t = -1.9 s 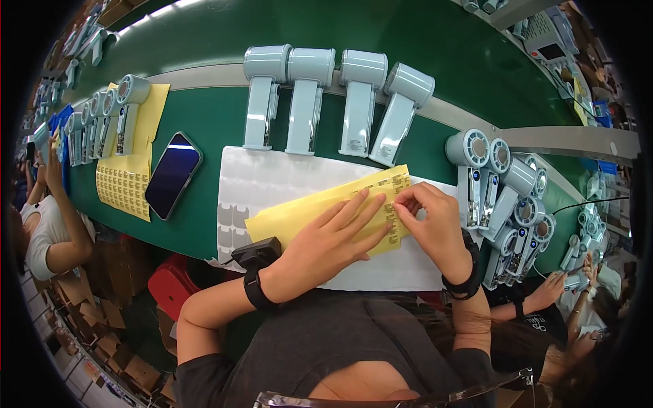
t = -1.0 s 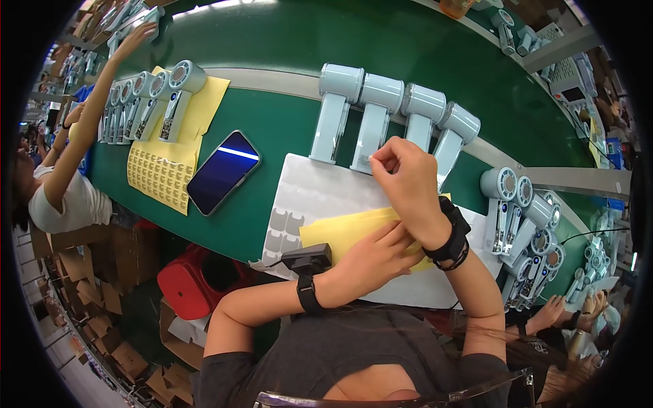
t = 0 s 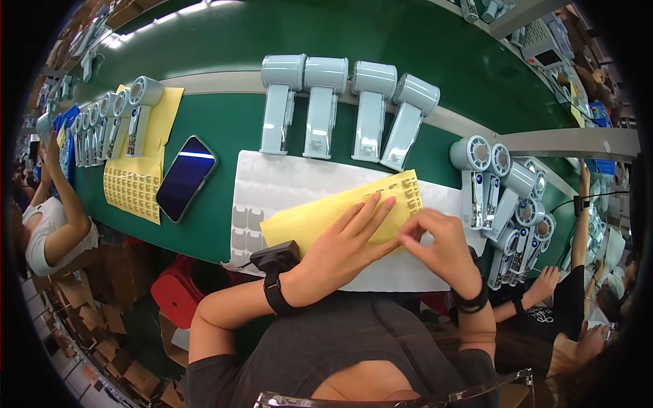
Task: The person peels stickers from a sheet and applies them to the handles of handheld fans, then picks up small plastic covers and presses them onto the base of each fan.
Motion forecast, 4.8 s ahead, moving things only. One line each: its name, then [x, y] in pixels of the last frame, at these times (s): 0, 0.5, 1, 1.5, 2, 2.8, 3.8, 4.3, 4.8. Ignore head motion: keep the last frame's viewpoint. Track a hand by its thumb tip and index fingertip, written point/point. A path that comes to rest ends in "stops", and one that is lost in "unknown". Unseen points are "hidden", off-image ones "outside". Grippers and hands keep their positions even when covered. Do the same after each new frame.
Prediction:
light blue handheld fan: [279, 99] [279, 99] [279, 99] [279, 99] [303, 64] outside [511, 54] stops
light blue handheld fan: [322, 102] [322, 102] [322, 102] [322, 102] [343, 74] [356, 7] [558, 92] stops
light blue handheld fan: [371, 106] [371, 106] [371, 106] [371, 106] [377, 80] [414, 11] [578, 119] stops
light blue handheld fan: [408, 117] [408, 117] [408, 117] [408, 117] [423, 94] [449, 36] [590, 145] stops
nearly empty yellow sticker sheet: [335, 221] [335, 221] [335, 221] [335, 221] [335, 221] [335, 221] [340, 215] [373, 220] [348, 163]
full yellow sticker sheet: [410, 191] [410, 191] [410, 191] [410, 191] [410, 191] [410, 191] [409, 202] [418, 192] [430, 180]
left hand: [366, 249]/[400, 233] [374, 266]/[390, 241] [270, 186]/[264, 160] [299, 136]/[276, 94] [333, 102]/[298, 64] [352, 33]/[326, 7] [326, 252]/[329, 201] [328, 222]/[334, 185] [309, 155]/[297, 137]
right hand: [406, 229]/[412, 227] [286, 143]/[296, 138] [285, 134]/[293, 134] [355, 109]/[385, 72] [355, 99]/[411, 42] [391, 29]/outside [389, 220]/[431, 180] [420, 230]/[462, 185] [408, 179]/[440, 132]

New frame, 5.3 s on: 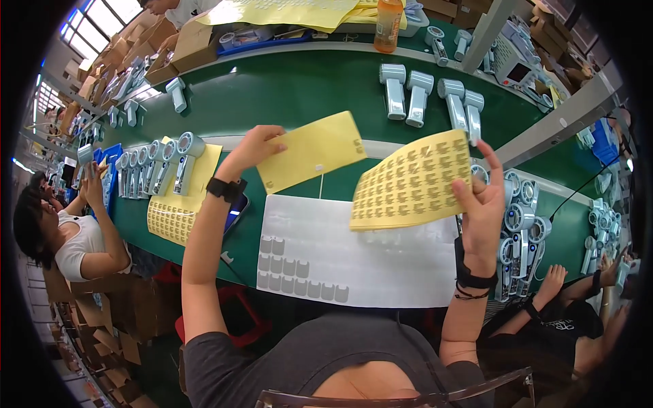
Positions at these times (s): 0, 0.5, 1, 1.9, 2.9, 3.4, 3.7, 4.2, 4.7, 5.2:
full yellow sticker sheet: [412, 184] [353, 170] [362, 177] [356, 174] stops
light blue handheld fan: [186, 160] [186, 160] [186, 160] [186, 160] [186, 160] [195, 156] [334, 214] [340, 236] [343, 244] [302, 283]
light blue handheld fan: hidden hidden hidden [158, 211] [170, 180] [177, 163] [304, 233] [290, 226] [302, 240] [302, 240]
left hand: [281, 146]/[277, 144] [317, 131]/[326, 135] [333, 161]/[341, 145] [358, 202]/[369, 191] [182, 181]/[167, 181] [190, 172]/[177, 166] [294, 250]/[285, 226] [301, 228]/[272, 208] [344, 274]/[365, 258] [325, 295]/[282, 258]
right hand: [447, 180]/[468, 144] [393, 170]/[415, 145] [396, 179]/[399, 175] [390, 167]/[395, 153] [396, 203]/[399, 201] [404, 225]/[406, 221] [350, 228]/[353, 212] [343, 245]/[361, 201] [350, 278]/[365, 231] [360, 291]/[354, 285]

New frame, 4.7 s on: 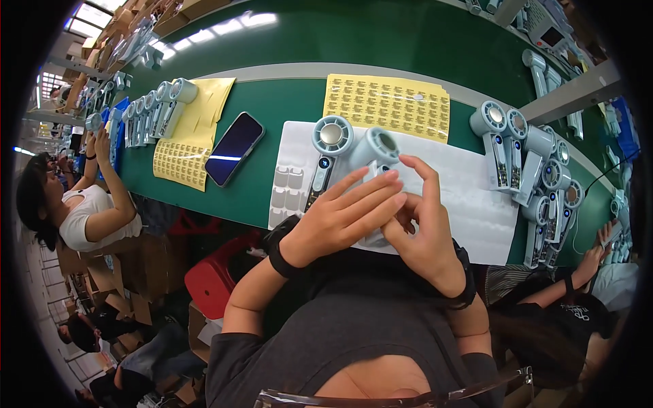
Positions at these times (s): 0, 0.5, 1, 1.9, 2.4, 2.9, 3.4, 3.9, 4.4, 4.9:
light blue handheld fan: [375, 173] [325, 211] [312, 219] [403, 211] [404, 212] [408, 219] [448, 175] [478, 186] [483, 183] [483, 183]
light blue handheld fan: [325, 158] [325, 158] [325, 158] [325, 158] [325, 158] [325, 158] [325, 158] [326, 169] [378, 220] [284, 205]
small gray plastic cover: hidden [368, 238] [369, 237] [427, 247] [429, 248] [415, 260] hidden hidden hidden hidden
left hand: [373, 212]/[399, 192] [352, 232]/[302, 182] [337, 237]/[284, 189] [426, 257]/[437, 216] [424, 251]/[438, 216] [433, 279]/[448, 236] [423, 254]/[445, 235] [322, 203]/[301, 174] [389, 235]/[360, 205] [300, 210]/[251, 184]
right hand: [380, 217]/[400, 162] [387, 237]/[381, 229] [376, 238]/[376, 231] [437, 238]/[469, 206] [438, 240]/[469, 208] [442, 237]/[466, 218] [444, 198]/[463, 172] [467, 207]/[498, 177] [422, 213]/[430, 189] [362, 236]/[361, 227]

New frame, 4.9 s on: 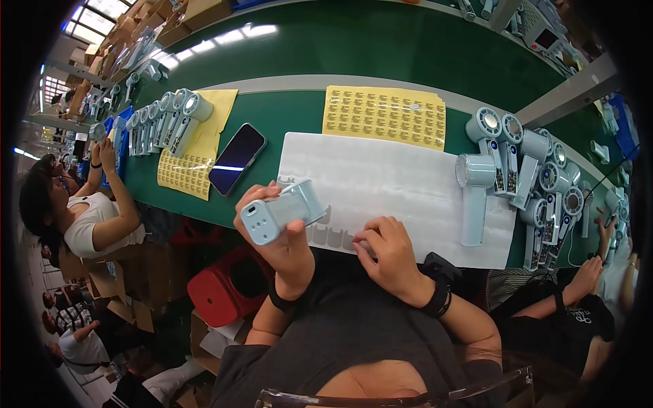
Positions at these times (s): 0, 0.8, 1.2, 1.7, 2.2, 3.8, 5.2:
light blue handheld fan: [284, 212] [357, 212] [376, 214] [374, 214] [410, 212] [434, 177] [434, 177]
light blue handheld fan: [189, 120] [189, 120] [189, 120] [189, 120] [189, 120] [168, 150] [299, 186]
small gray plastic cover: [349, 243] [407, 253] [398, 246] [398, 246] hidden hidden hidden
small gray plastic cover: hidden hidden hidden hidden hidden [343, 233] [346, 212]
left hand: [299, 217]/[253, 193] [396, 251]/[372, 209] [404, 254]/[397, 213] [405, 255]/[398, 214] [419, 262]/[433, 238] [193, 137]/[171, 140] [361, 192]/[337, 176]
right hand: [361, 243]/[360, 234] [419, 239]/[440, 215] [407, 242]/[438, 209] [402, 242]/[435, 213] [436, 259]/[453, 218] [349, 236]/[356, 226] [351, 211]/[390, 175]

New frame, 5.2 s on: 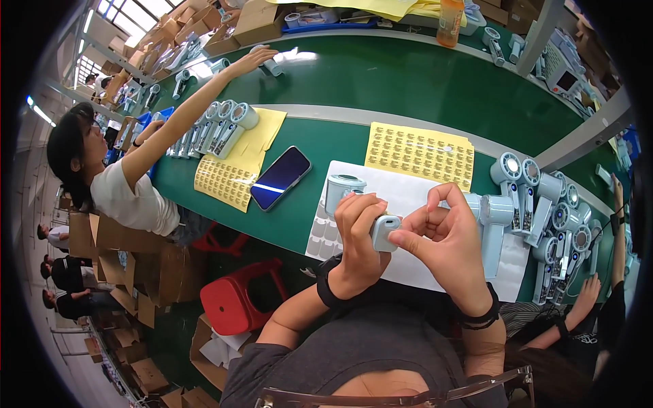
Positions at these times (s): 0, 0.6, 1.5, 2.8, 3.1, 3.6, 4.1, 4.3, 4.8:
light blue handheld fan: [361, 207] [408, 216] [425, 224] stops
light blue handheld fan: [236, 128] [236, 128] [238, 125] [359, 206] [360, 208] [358, 213] [380, 225] [382, 225] [386, 225]
small gray plastic cover: hidden hidden [368, 261] [384, 239] [386, 238] [385, 243] hidden hidden hidden
left hand: [398, 221]/[382, 205] [431, 276]/[440, 251] [232, 151]/[216, 142] [395, 224]/[381, 207] [395, 224]/[383, 208] [392, 230]/[384, 213] [402, 277]/[410, 250] [395, 289]/[419, 263] [232, 151]/[217, 146]
right hand: [391, 235]/[427, 207] [453, 229]/[459, 206] [370, 254]/[371, 236] [386, 239]/[425, 213] [388, 236]/[428, 213] [386, 241]/[426, 226] [439, 224]/[450, 207] [464, 215]/[468, 206] [398, 249]/[400, 244]

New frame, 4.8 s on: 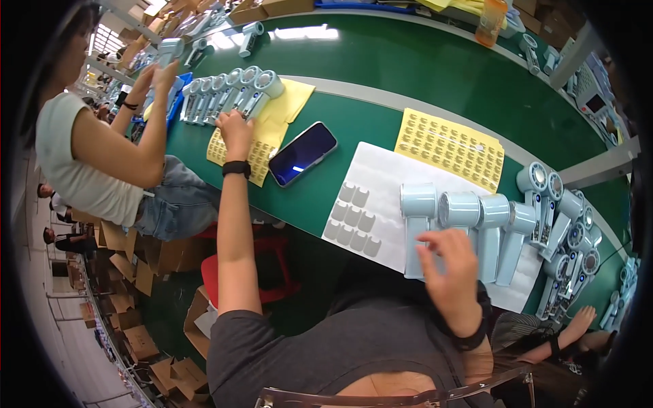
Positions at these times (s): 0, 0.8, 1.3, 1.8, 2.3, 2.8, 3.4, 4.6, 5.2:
full yellow sticker sheet: [450, 149] [450, 149] [450, 149] [450, 149] [450, 149] [450, 149] [450, 149] [466, 190] [450, 321]
light blue handheld fan: [259, 96] [271, 210] [327, 219] [381, 224] [386, 225] [380, 219] [371, 225] [374, 197] [374, 197]
small gray plastic cover: [371, 247] [371, 247] [386, 244] [403, 259] [408, 261] [406, 256] hidden hidden hidden
left hand: [255, 119]/[239, 112] [289, 203]/[252, 193] [363, 222]/[333, 201] [411, 244]/[401, 223] [415, 247]/[406, 224] [408, 246]/[400, 224] [381, 276]/[392, 260] [468, 199]/[465, 168] [461, 321]/[462, 305]
right hand: [425, 245]/[427, 240] [386, 252]/[387, 245] [393, 245]/[398, 243] [407, 259]/[446, 230] [411, 261]/[450, 235] [412, 252]/[446, 231] [482, 153]/[487, 146] [508, 195]/[517, 185] [477, 311]/[491, 305]

